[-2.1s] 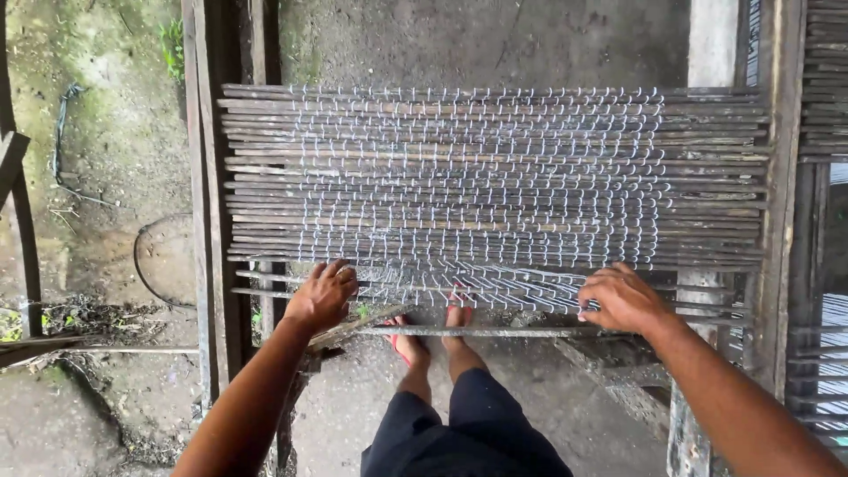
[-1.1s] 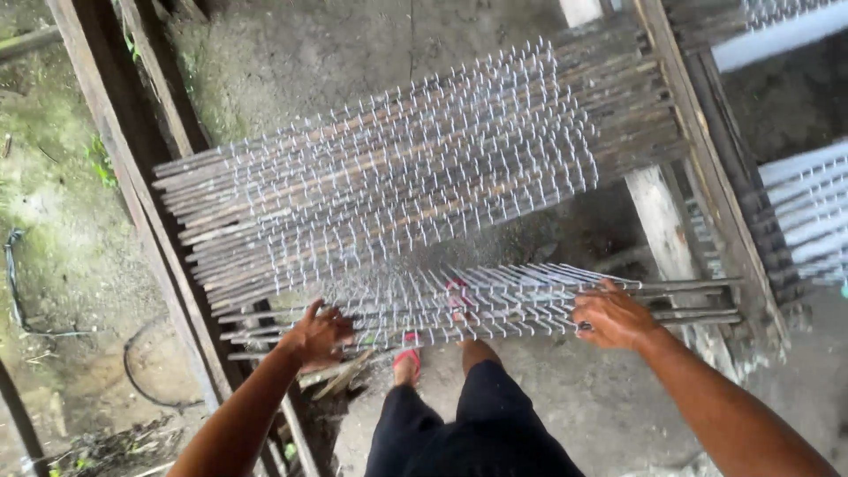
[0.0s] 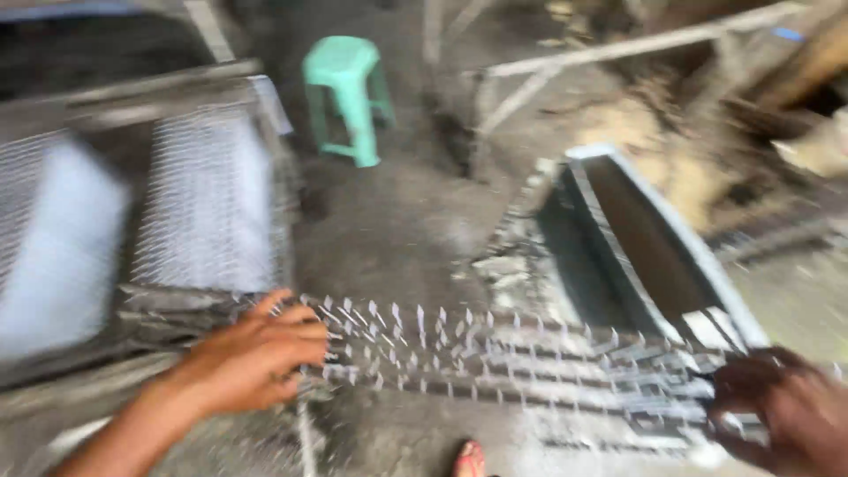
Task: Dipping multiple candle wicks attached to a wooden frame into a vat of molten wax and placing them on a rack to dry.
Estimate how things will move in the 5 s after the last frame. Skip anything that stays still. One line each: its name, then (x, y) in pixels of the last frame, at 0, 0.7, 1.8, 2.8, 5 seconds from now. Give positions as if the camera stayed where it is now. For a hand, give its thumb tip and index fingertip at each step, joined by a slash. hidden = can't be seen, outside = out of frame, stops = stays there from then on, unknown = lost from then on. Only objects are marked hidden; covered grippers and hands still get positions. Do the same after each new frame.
bunch of wooden rods with white wicks: (510, 360) (742, 237) (683, 276) (685, 280) (756, 223)
left hand: (292, 383)/(308, 381) (600, 106)/(606, 113) (618, 145)/(625, 148) (624, 149)/(632, 156) (633, 108)/(643, 106)
right hand: (707, 432)/(710, 427) outside (754, 346)/(756, 340) (768, 337)/(770, 337) unknown

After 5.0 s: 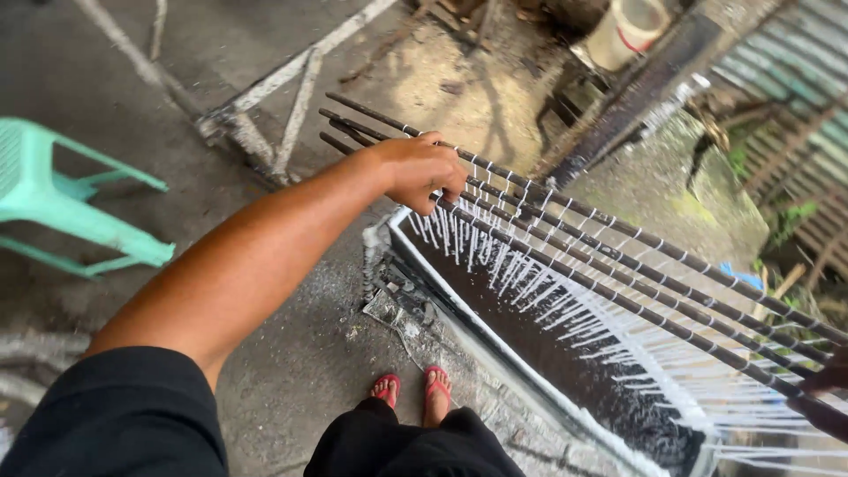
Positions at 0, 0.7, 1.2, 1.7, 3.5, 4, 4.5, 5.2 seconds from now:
bunch of wooden rods with white wicks: (610, 262) (107, 240) outside outside outside stops
left hand: (428, 207)/(440, 202) outside outside outside unknown

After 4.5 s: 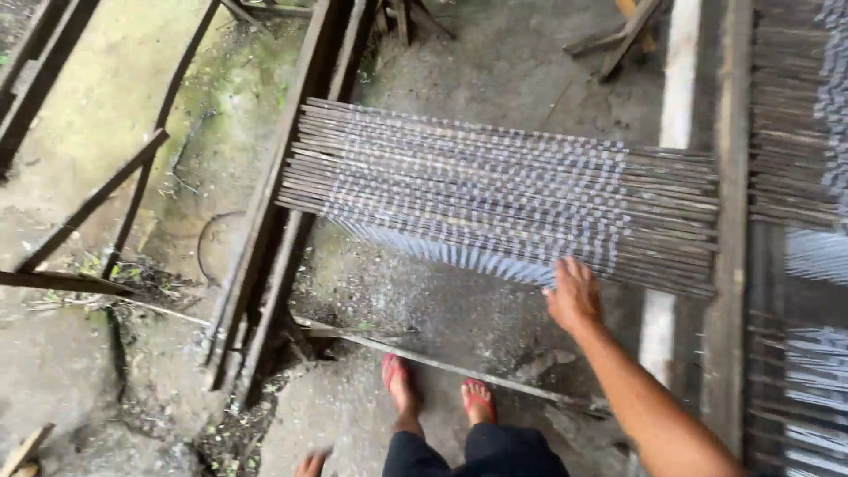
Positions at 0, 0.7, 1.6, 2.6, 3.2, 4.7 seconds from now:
bunch of wooden rods with white wicks: (488, 242) (469, 261) (456, 272) outside outside outside
left hand: (332, 447)/(324, 415) (332, 236)/(351, 225) (338, 238)/(349, 237) (439, 410)/(436, 431) outside outside
right hand: (547, 292)/(556, 262) (549, 289)/(548, 279) (539, 308)/(546, 305) outside outside outside

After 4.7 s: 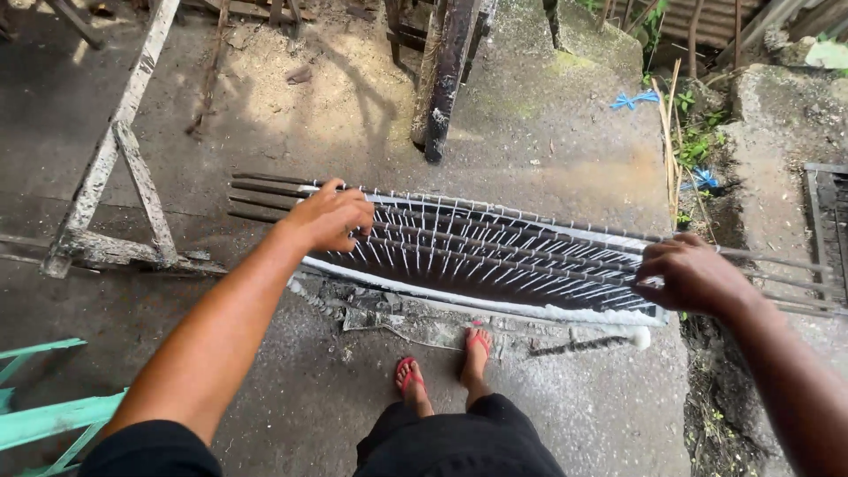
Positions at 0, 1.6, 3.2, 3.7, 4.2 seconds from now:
bunch of wooden rods with white wicks: (504, 241) (491, 256) (467, 149) outside outside
left hand: (353, 248)/(361, 241) (364, 266)/(367, 262) (299, 203)/(310, 195) outside outside
right hand: (635, 294)/(630, 285) (600, 295)/(599, 293) unknown

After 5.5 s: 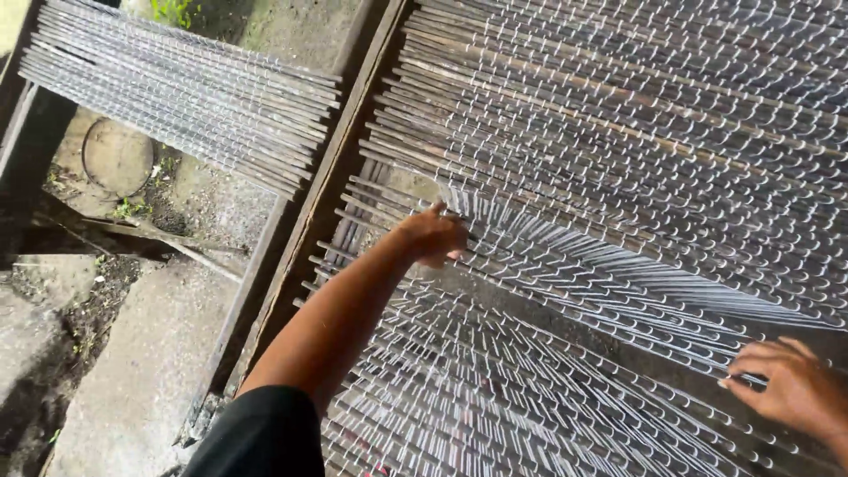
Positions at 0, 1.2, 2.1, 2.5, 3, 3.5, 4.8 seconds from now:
bunch of wooden rods with white wicks: (596, 302) (585, 251) stops
bunch of wooden rods with white wicks: (473, 466) (473, 466) (473, 466) (473, 466) (473, 466) (473, 466) outside
left hand: (447, 263)/(465, 253) outside/(270, 441) (340, 467)/(347, 444) (372, 429)/(372, 413) (356, 432)/(348, 427) outside (304, 409)/(308, 393)

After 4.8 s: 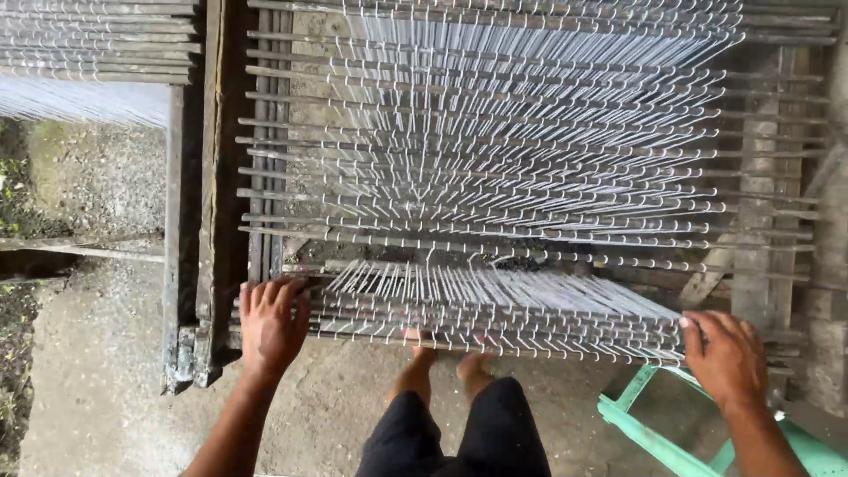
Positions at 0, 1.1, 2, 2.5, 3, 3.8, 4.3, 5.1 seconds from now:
bunch of wooden rods with white wicks: (523, 135) (523, 135) (523, 135) (523, 135) (502, 221) (504, 186) (485, 233) (465, 233)
bunch of wooden rods with white wicks: (504, 331) (433, 306) (514, 319) stops
bunch of wooden rods with white wicks: (523, 212) (523, 212) (473, 261) (485, 312) (471, 371) stops
left hand: (306, 294)/(303, 282) (277, 237)/(275, 230) (310, 266)/(309, 243) (300, 249)/(296, 238) (315, 248)/(313, 231) (316, 181)/(309, 153) (315, 214)/(315, 204) (322, 197)/(322, 187)
right hand: (688, 323)/(690, 308) (432, 276)/(428, 277) (659, 285)/(678, 267) (682, 269)/(693, 261) (678, 284)/(681, 265) (432, 218)/(429, 216) (570, 246)/(558, 239) (647, 220)/(646, 239)

